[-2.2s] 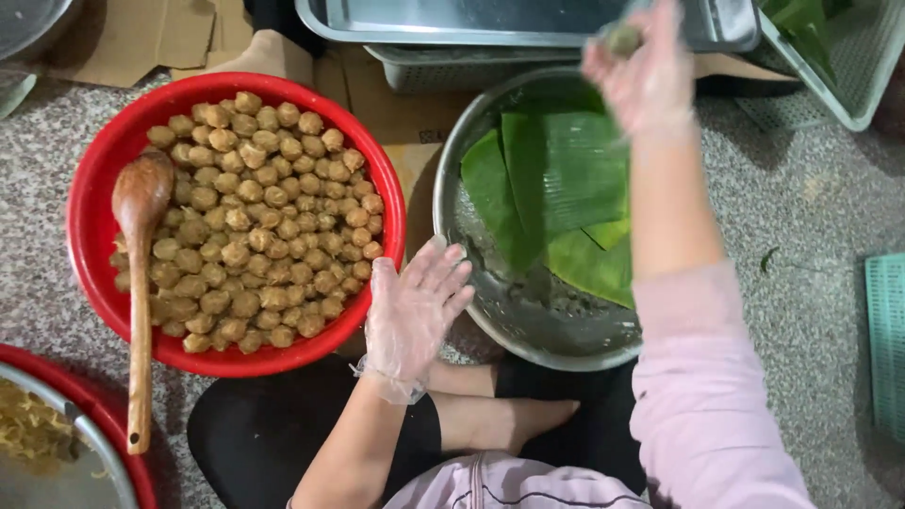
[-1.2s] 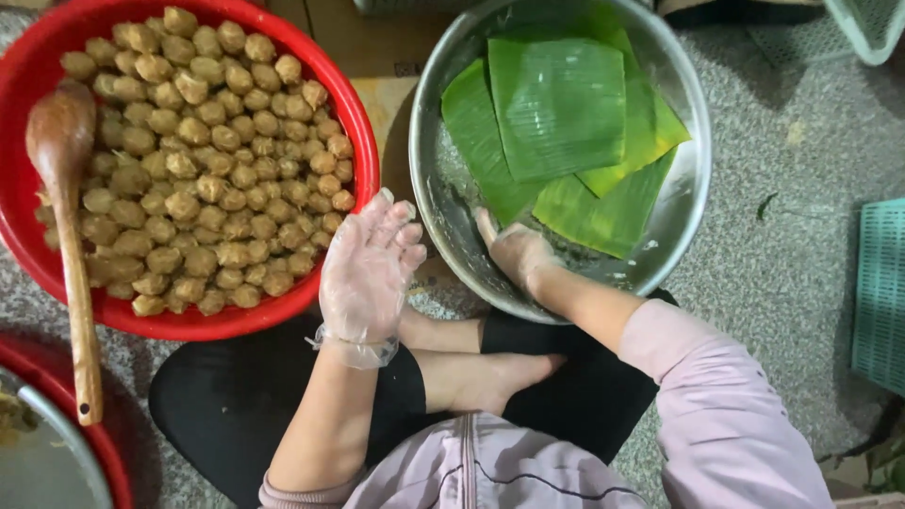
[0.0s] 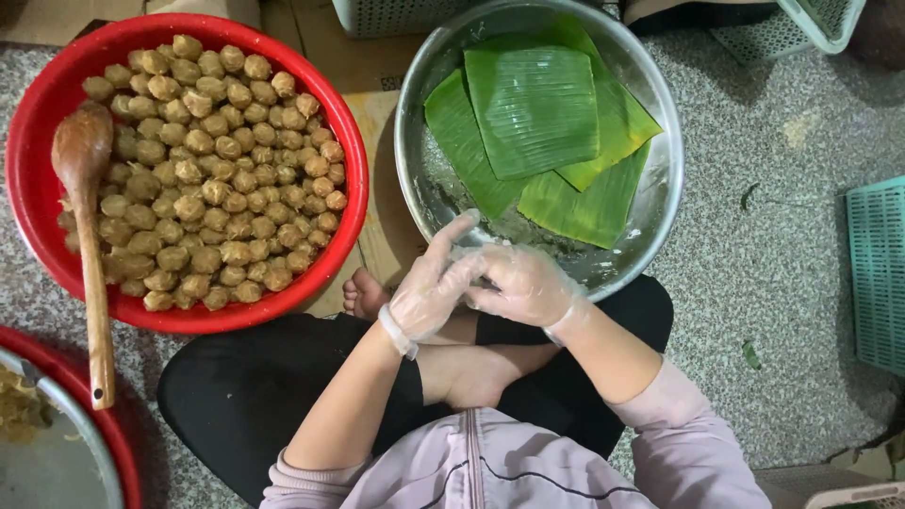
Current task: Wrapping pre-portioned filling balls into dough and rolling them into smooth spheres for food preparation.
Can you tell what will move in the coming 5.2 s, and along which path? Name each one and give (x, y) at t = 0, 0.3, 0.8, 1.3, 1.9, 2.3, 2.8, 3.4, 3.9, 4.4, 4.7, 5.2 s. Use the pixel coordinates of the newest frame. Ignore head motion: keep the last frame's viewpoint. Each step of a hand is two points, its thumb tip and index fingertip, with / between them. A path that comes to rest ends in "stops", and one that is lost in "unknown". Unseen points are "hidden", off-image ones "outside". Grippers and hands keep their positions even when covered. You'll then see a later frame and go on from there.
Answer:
green dough piece: hidden (472, 266) hidden hidden (392, 240) (257, 200) outside (246, 210) (333, 238) (361, 233) (367, 243) (377, 238)
brown filling ball: hidden hidden hidden hidden hidden hidden hidden (274, 224) (339, 250) hidden hidden hidden
left hand: (475, 262)/(476, 218) (457, 242)/(463, 218) (412, 233)/(448, 208) (374, 251)/(389, 207) (377, 217)/(388, 205) (203, 231)/(211, 179) outside (252, 216)/(257, 198) (355, 251)/(343, 206) (366, 263)/(336, 206) (386, 259)/(370, 224) (364, 246)/(357, 199)
right hand: (457, 296)/(459, 271) (471, 265)/(472, 261) (354, 361)/(382, 225) (462, 251)/(472, 221) (379, 241)/(394, 180) (250, 221)/(231, 177) (191, 226)/(163, 202) (264, 251)/(270, 205) (330, 257)/(311, 197) (369, 235)/(348, 204) (363, 285)/(351, 211) (376, 262)/(376, 220)

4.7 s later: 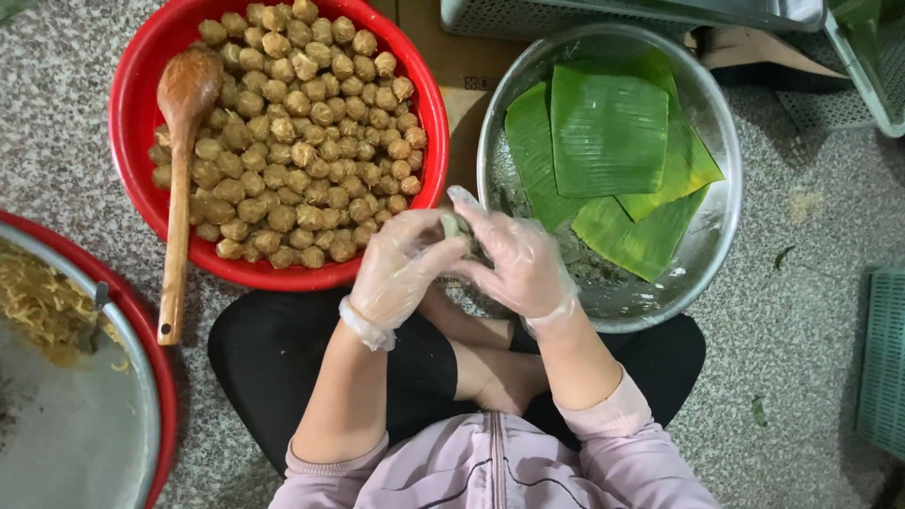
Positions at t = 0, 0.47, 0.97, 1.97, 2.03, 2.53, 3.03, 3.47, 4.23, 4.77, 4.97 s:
green dough piece: (457, 230) (473, 228) (484, 229) (479, 239) (491, 237) (465, 227) hidden hidden (529, 224) (599, 63) outside
left hand: (472, 250)/(458, 213) (462, 233)/(463, 187) (475, 242)/(480, 196) (475, 248)/(481, 221) (477, 249)/(481, 219) (439, 208)/(465, 191) (410, 329)/(442, 182) (465, 212)/(520, 194) (395, 183)/(457, 173) (399, 186)/(436, 169) (395, 186)/(433, 169)
right hand: (444, 270)/(454, 197) (463, 250)/(474, 210) (481, 243)/(486, 207) (489, 254)/(492, 226) (486, 257)/(500, 212) (552, 226)/(549, 224) (400, 254)/(456, 164) (421, 330)/(399, 235) (585, 189)/(527, 220) (662, 26)/(611, 28) outside

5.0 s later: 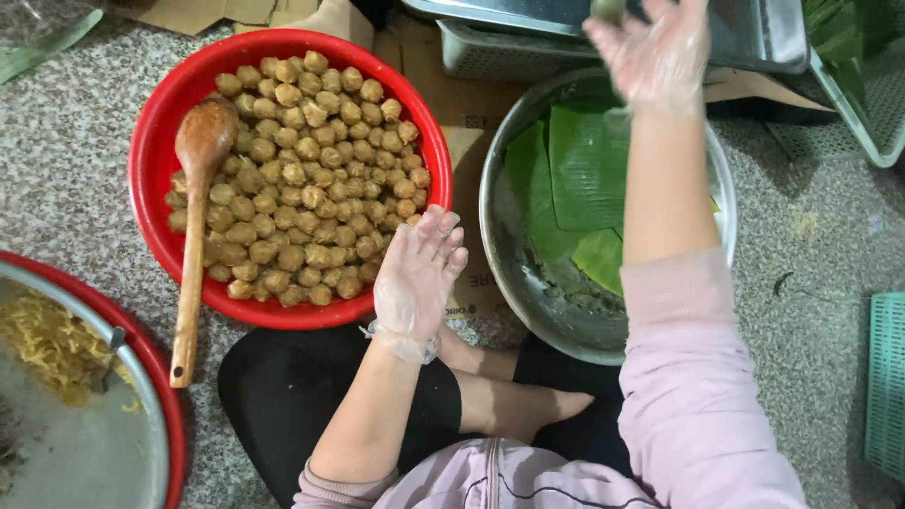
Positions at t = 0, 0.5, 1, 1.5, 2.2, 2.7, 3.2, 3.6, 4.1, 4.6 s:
green dough piece: hidden hidden hidden hidden (497, 292) hidden hidden hidden hidden (485, 261)
left hand: (400, 230)/(436, 212) (398, 224)/(431, 212) (413, 233)/(438, 225) (425, 233)/(448, 227) (507, 285)/(502, 285) (509, 271)/(506, 235) (426, 243)/(468, 217) (462, 286)/(494, 238) (471, 279)/(487, 266) (476, 263)/(494, 252)
right hand: outside (574, 233)/(566, 243) (546, 286)/(530, 266) (524, 291)/(526, 277) (500, 321)/(503, 285) (495, 266)/(516, 217) (414, 397)/(420, 274) (411, 321)/(403, 251) (462, 283)/(511, 182) (483, 269)/(499, 232)

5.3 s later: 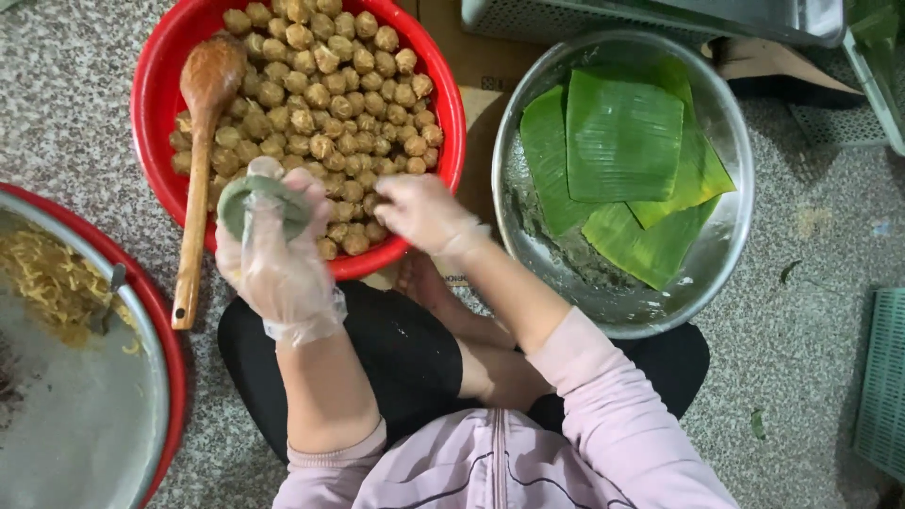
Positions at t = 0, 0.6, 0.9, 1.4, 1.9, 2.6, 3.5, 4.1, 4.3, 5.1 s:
green dough piece: (263, 208) (374, 183) (396, 191) (435, 200) (464, 207) (457, 221) (500, 236) (488, 250) (483, 252) (479, 239)
brown filling ball: hidden hidden (444, 193) (442, 211) (465, 212) hidden hidden hidden hidden hidden
left hand: (264, 187)/(259, 167) (378, 168)/(381, 168) (391, 174)/(401, 179) (449, 218)/(452, 183) (468, 246)/(452, 172) (472, 237)/(469, 217) (481, 252)/(483, 239) (468, 235)/(471, 223) (487, 250)/(480, 230) (481, 225)/(481, 227)
right hand: (371, 214)/(378, 205) (391, 196)/(395, 170) (428, 207)/(437, 168) (443, 226)/(456, 167) (470, 222)/(469, 187) (477, 249)/(472, 208) (482, 256)/(501, 223) (478, 266)/(488, 243) (485, 271)/(495, 254) (541, 235)/(548, 235)

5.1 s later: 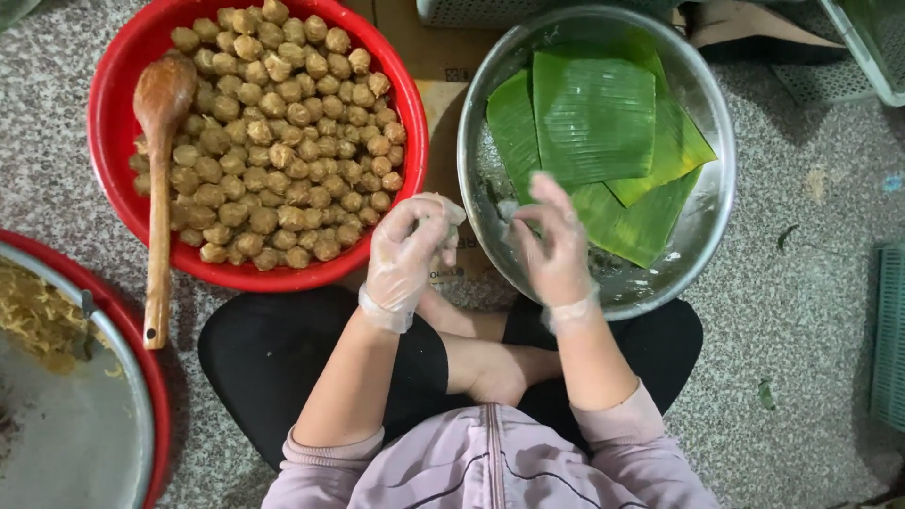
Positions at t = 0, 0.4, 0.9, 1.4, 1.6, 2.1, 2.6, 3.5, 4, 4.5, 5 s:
green dough piece: (444, 230) (430, 223) (454, 226) (467, 228) (463, 223) (470, 234) (468, 237) hidden hidden hidden (520, 204)
left hand: (445, 217)/(444, 219) (424, 208)/(447, 198) (428, 201)/(451, 183) (444, 212)/(461, 195) (452, 218)/(462, 202) (447, 218)/(456, 210) (438, 219)/(450, 209) (446, 262)/(472, 183) (428, 212)/(464, 185) (423, 216)/(470, 202) (377, 178)/(432, 161)
right hand: (513, 221)/(519, 220) (444, 257)/(443, 207) (447, 253)/(457, 195) (429, 243)/(463, 197) (460, 234)/(461, 201) (454, 252)/(460, 215) (461, 275)/(471, 226) (447, 251)/(505, 134) (370, 340)/(354, 248) (414, 254)/(423, 172) (520, 172)/(512, 182)

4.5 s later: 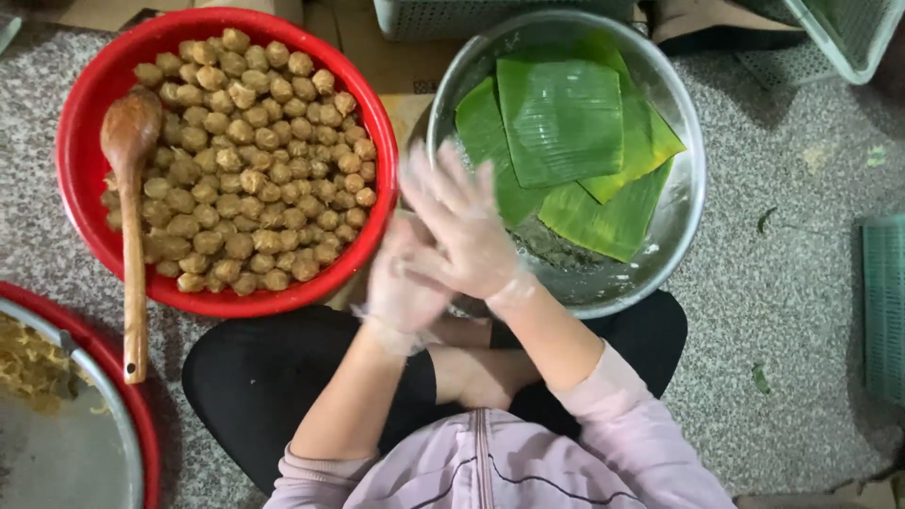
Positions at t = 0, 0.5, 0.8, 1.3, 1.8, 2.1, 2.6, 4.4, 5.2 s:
green dough piece: hidden (492, 211) (519, 170) hidden hidden hidden hidden hidden hidden
green dough piece: hidden hidden hidden hidden hidden hidden (495, 232) hidden (370, 214)
left hand: (396, 231)/(442, 213) (345, 197)/(400, 176) (342, 199)/(383, 181) (331, 205)/(360, 188) (348, 209)/(378, 194) (354, 214)/(381, 197) (405, 215)/(424, 209) (409, 224)/(448, 209) (366, 223)/(386, 206)
right hand: (388, 270)/(390, 188) (488, 179)/(483, 189) (548, 113)/(525, 155) outside (530, 263)/(489, 229) (498, 237)/(480, 212) (493, 244)/(488, 231) (380, 289)/(416, 177) (353, 232)/(361, 174)

